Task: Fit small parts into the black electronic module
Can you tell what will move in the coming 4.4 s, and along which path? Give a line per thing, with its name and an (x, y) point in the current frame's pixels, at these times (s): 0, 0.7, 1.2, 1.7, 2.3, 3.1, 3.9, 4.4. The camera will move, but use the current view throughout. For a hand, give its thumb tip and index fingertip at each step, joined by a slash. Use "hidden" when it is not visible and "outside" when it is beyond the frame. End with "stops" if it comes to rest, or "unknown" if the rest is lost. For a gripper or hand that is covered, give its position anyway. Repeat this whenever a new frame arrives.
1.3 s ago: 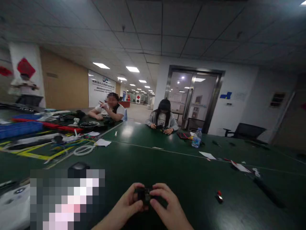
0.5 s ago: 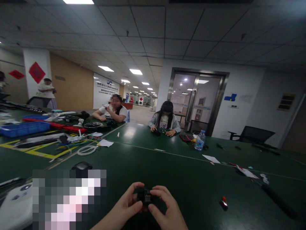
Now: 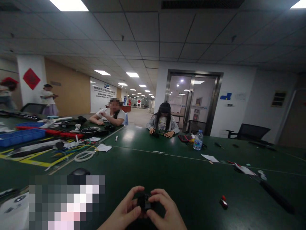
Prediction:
small metal connector part: (148, 204) (156, 192) (170, 178) (176, 175) (183, 173) (179, 173) (162, 183) (150, 200)
left hand: (140, 207)/(145, 190) (140, 204)/(143, 191) (140, 200)/(142, 189) (140, 200)/(142, 190) (140, 201)/(143, 189) (141, 202)/(143, 188) (143, 205)/(145, 191) (143, 207)/(146, 192)
right hand: (151, 214)/(147, 205) (157, 195)/(154, 189) (169, 182)/(168, 175) (179, 176)/(176, 171) (187, 173)/(184, 169) (182, 174)/(180, 170) (163, 186)/(161, 180) (152, 203)/(148, 198)

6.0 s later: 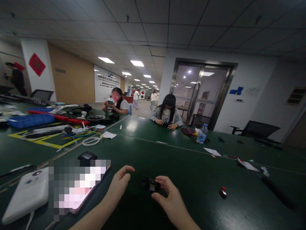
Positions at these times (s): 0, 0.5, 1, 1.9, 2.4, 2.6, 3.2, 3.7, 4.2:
black electronic module: (150, 185) (150, 184) (150, 184) (152, 183) (155, 185) (154, 185) (155, 178) (152, 186) (151, 184)
small metal connector part: (152, 187) (152, 187) (152, 186) (154, 185) (155, 188) (154, 187) (155, 179) (154, 187) (153, 186)
left hand: (130, 176)/(134, 171) (131, 180)/(135, 175) (132, 181)/(134, 174) (134, 181)/(137, 173) unknown
right hand: (155, 195)/(155, 180) (154, 196)/(154, 180) (154, 196)/(154, 180) (155, 194)/(156, 179) (156, 194)/(157, 181) (158, 193)/(159, 179) (157, 186)/(159, 172) (159, 196)/(155, 179) (159, 193)/(157, 179)

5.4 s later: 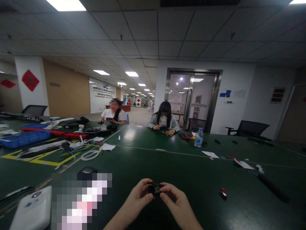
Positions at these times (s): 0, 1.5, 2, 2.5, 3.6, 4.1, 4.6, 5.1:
small metal connector part: (157, 190) (158, 191) (158, 192) (157, 192) (157, 193) (157, 194) (162, 188) (170, 179)
right hand: (161, 194)/(159, 194) (160, 197)/(157, 189) (160, 199)/(157, 188) (162, 199)/(159, 185) (160, 200)/(157, 192) (161, 200)/(157, 193) (164, 192)/(160, 185) (170, 183)/(168, 176)

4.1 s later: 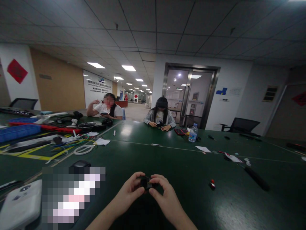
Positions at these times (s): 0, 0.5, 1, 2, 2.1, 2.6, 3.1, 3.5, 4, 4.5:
small metal connector part: (149, 185) (153, 179) (161, 171) (172, 168) stops
right hand: (152, 191)/(149, 185) (155, 183)/(152, 177) (162, 175)/(160, 169) (175, 169)/(174, 163) stops

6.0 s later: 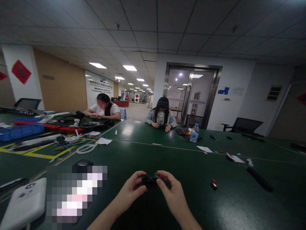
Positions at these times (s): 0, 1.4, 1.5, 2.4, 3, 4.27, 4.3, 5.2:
small metal connector part: (157, 176) (150, 182) (150, 182) (150, 180) (150, 181) (150, 180) stops
right hand: (159, 180)/(157, 172) (154, 188)/(153, 175) (154, 188)/(153, 175) (155, 186)/(154, 173) (154, 188)/(153, 175) (155, 185)/(152, 176) stops

